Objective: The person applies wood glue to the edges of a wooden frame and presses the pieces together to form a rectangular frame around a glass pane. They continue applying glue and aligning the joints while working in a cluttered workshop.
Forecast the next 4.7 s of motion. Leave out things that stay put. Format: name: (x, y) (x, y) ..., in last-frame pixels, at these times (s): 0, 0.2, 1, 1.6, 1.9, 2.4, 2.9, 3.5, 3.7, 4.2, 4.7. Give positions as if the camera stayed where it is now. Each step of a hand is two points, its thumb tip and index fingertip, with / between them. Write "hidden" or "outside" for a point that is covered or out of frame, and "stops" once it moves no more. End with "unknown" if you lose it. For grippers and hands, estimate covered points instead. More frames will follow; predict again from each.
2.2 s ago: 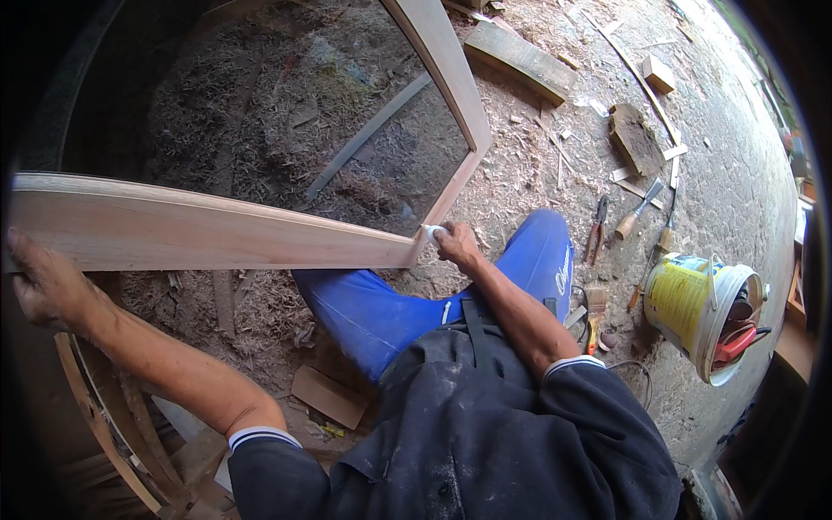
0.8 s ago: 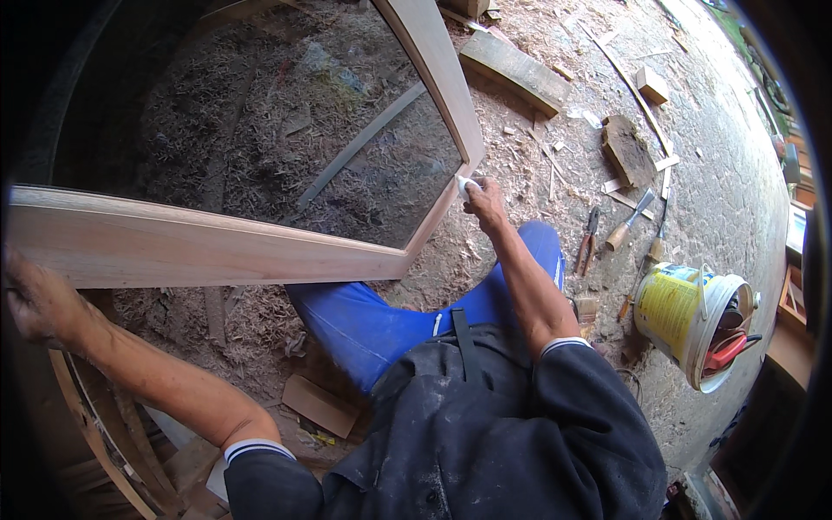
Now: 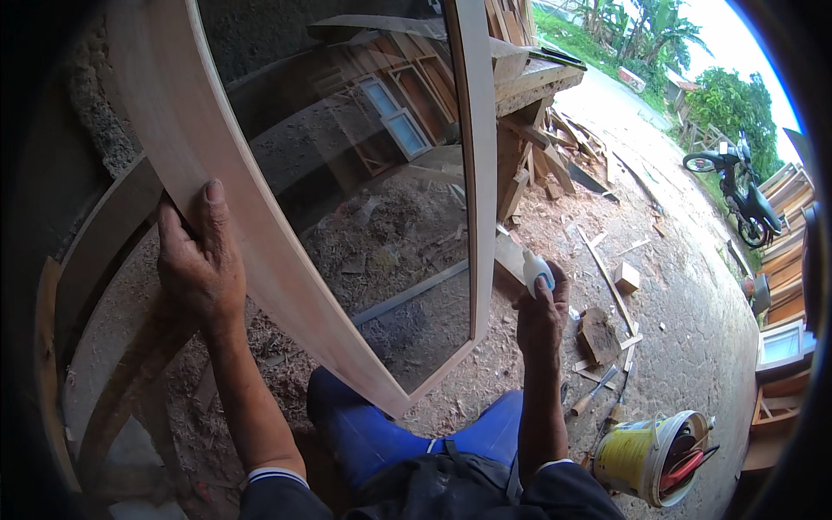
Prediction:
wooden window frame with glass pane: (364, 143) (353, 154) (328, 132) (318, 90) (315, 66) (322, 55) (249, 92) (137, 202) (125, 218) (114, 208) (115, 207)
small white glue bottle with blue label: (537, 272) (566, 195) (503, 221) (374, 186) (306, 59) (319, 64) (233, 74) (75, 172) (53, 203) (39, 211) (33, 211)
left hand: (213, 184)/(190, 183) (225, 188)/(199, 188) (170, 151)/(185, 140) (167, 152)/(203, 124) (171, 140)/(214, 121) (183, 134)/(223, 118) (119, 195)/(158, 168) (73, 329)/(88, 270) (71, 344)/(78, 286) (76, 342)/(82, 285) (76, 340)/(84, 284)
right hand: (540, 280)/(544, 265) (558, 206)/(561, 192) (515, 230)/(498, 209) (381, 192)/(377, 159) (306, 60)/(328, 39) (332, 50)/(330, 45) (225, 65)/(261, 43) (62, 188)/(90, 130) (43, 222)/(62, 161) (33, 230)/(46, 166) unknown

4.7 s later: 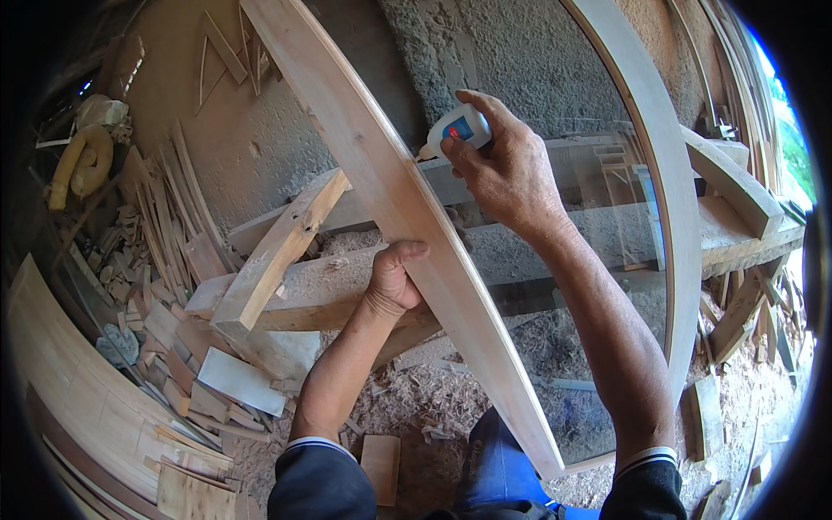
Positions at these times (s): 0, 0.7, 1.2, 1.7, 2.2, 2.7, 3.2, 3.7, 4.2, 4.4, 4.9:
wooden window frame with glass pane: (526, 188) (531, 195) (533, 202) (535, 201) (533, 206) (535, 206) (537, 205) stops
small white glue bottle with blue label: (458, 131) (464, 148) (472, 168) (464, 163) (473, 173) (481, 193) (492, 214) (513, 220) (511, 244) (513, 254) (527, 287)
right hand: (449, 140)/(463, 98) (460, 158)/(467, 115) (472, 182)/(474, 136) (464, 172)/(463, 124) (466, 184)/(468, 139) (478, 207)/(477, 160) (489, 226)/(482, 179) (502, 233)/(508, 187) (504, 256)/(510, 211) (506, 267)/(511, 223) (518, 295)/(523, 256)

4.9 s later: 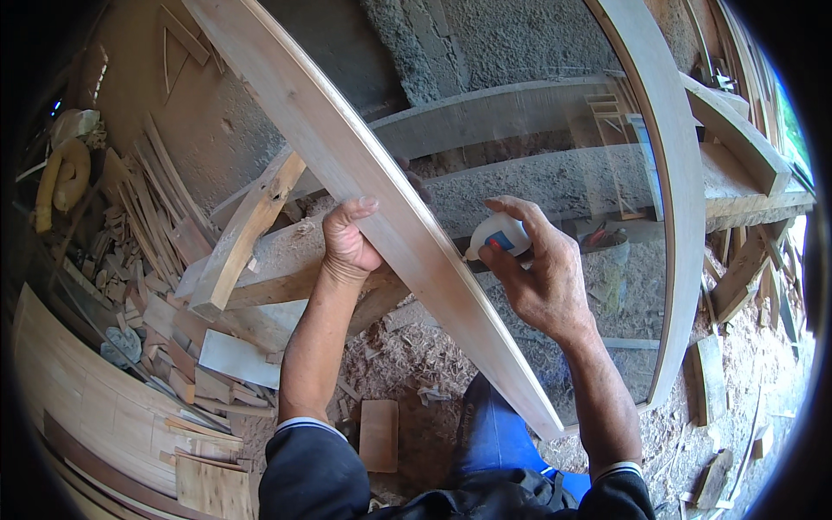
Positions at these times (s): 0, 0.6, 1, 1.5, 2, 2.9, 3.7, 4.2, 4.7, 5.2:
wooden window frame with glass pane: (514, 149) (517, 157) (518, 161) (519, 174) (522, 181) (528, 195) (530, 203) (523, 204) (528, 201) (500, 130)
small white glue bottle with blue label: (498, 239) (523, 281) (531, 302) (539, 322) (546, 337) (559, 372) (564, 393) (564, 398) (572, 407) (597, 364)
left hand: (369, 205)/(396, 161) (368, 203)/(395, 161) (365, 204)/(390, 161) (360, 203)/(386, 158) (357, 204)/(385, 158) (342, 205)/(367, 156) (337, 202)/(366, 154) (333, 196)/(357, 154) (337, 201)/(369, 158) (370, 203)/(397, 163)
right hand: (488, 249)/(491, 204) (512, 292)/(522, 248) (523, 311)/(535, 274) (532, 329)/(544, 297) (539, 344)/(552, 314) (553, 376)/(564, 355) (561, 396)/(572, 378) (561, 403)/(573, 385) (572, 410)/(585, 396) (601, 368)/(611, 344)

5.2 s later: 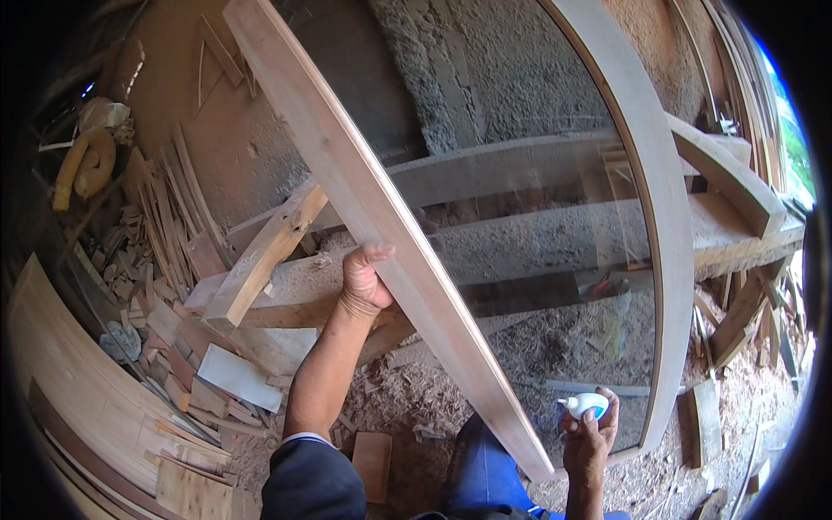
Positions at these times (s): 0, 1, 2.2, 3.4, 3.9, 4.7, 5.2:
wooden window frame with glass pane: (507, 188) (476, 141) (474, 145) (491, 157) (500, 167) (490, 201) (508, 199)
small white glue bottle with blue label: (586, 406) (350, 11) (332, 12) (453, 163) (681, 258) (702, 191) (704, 199)
left hand: (387, 247)/(414, 212) (388, 223)/(415, 194) (389, 226)/(419, 194) (378, 220)/(408, 193) (370, 221)/(392, 194) (365, 219)/(390, 184) (359, 222)/(386, 184)
right hand: (590, 410)/(601, 388) (333, 14)/outside (323, 12)/(335, 7) (443, 167)/(464, 151) (691, 260)/(692, 252) (695, 191)/(711, 191) (696, 203)/(714, 201)

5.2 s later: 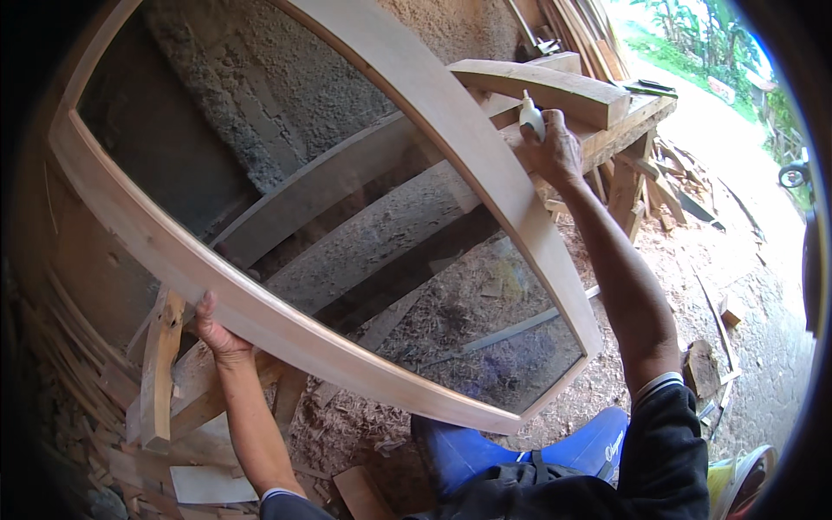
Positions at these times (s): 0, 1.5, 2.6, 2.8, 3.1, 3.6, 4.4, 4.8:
wooden window frame with glass pane: (325, 214) (325, 207) (387, 234) (340, 223) (347, 223) (372, 208) (538, 181) (573, 178)
small white glue bottle with blue label: (532, 121) (532, 124) (534, 120) (534, 119) (530, 123) (556, 124) (673, 161) (677, 165)
left hand: (208, 298)/(219, 250) (208, 295)/(221, 266) (191, 293)/(211, 253) (197, 293)/(210, 259) (194, 286)/(210, 263) (194, 268)/(209, 249) (334, 273)/(355, 226) (404, 245)/(439, 195)
right hand: (524, 128)/(543, 118) (520, 135)/(537, 118) (523, 125)/(537, 115) (520, 126)/(535, 117) (522, 127)/(524, 120) (551, 122)/(548, 123) (672, 156)/(664, 153) (674, 158)/(667, 160)

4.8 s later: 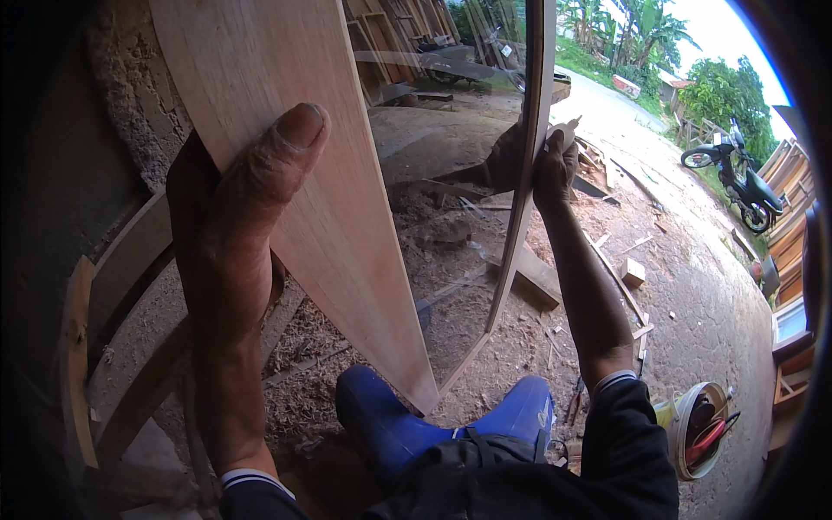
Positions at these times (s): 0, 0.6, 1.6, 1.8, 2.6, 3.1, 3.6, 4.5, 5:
wooden window frame with glass pane: (449, 143) (447, 147) (511, 173) (565, 185) (604, 183) (600, 166) (602, 175) (455, 131) (379, 144)
small white glue bottle with blue label: (562, 136) (555, 136) (604, 214) (613, 268) (687, 276) (706, 272) (709, 320) hidden hidden
left hand: (272, 187)/(305, 138) (266, 143)/(285, 92) (380, 76)/(403, 34) (612, 34)/outside (582, 21)/(556, 9) (498, 66)/(495, 80) (511, 91)/(539, 117) (250, 151)/(271, 161) (161, 246)/(180, 231)
right hand: (559, 130)/(551, 133) (550, 128)/(544, 129) (600, 215)/(612, 194) (593, 286)/(602, 260) (609, 291)/(660, 261) (640, 288)/(678, 266) (646, 327)/(685, 304) (625, 211)/(614, 195) (565, 189)/(546, 176)

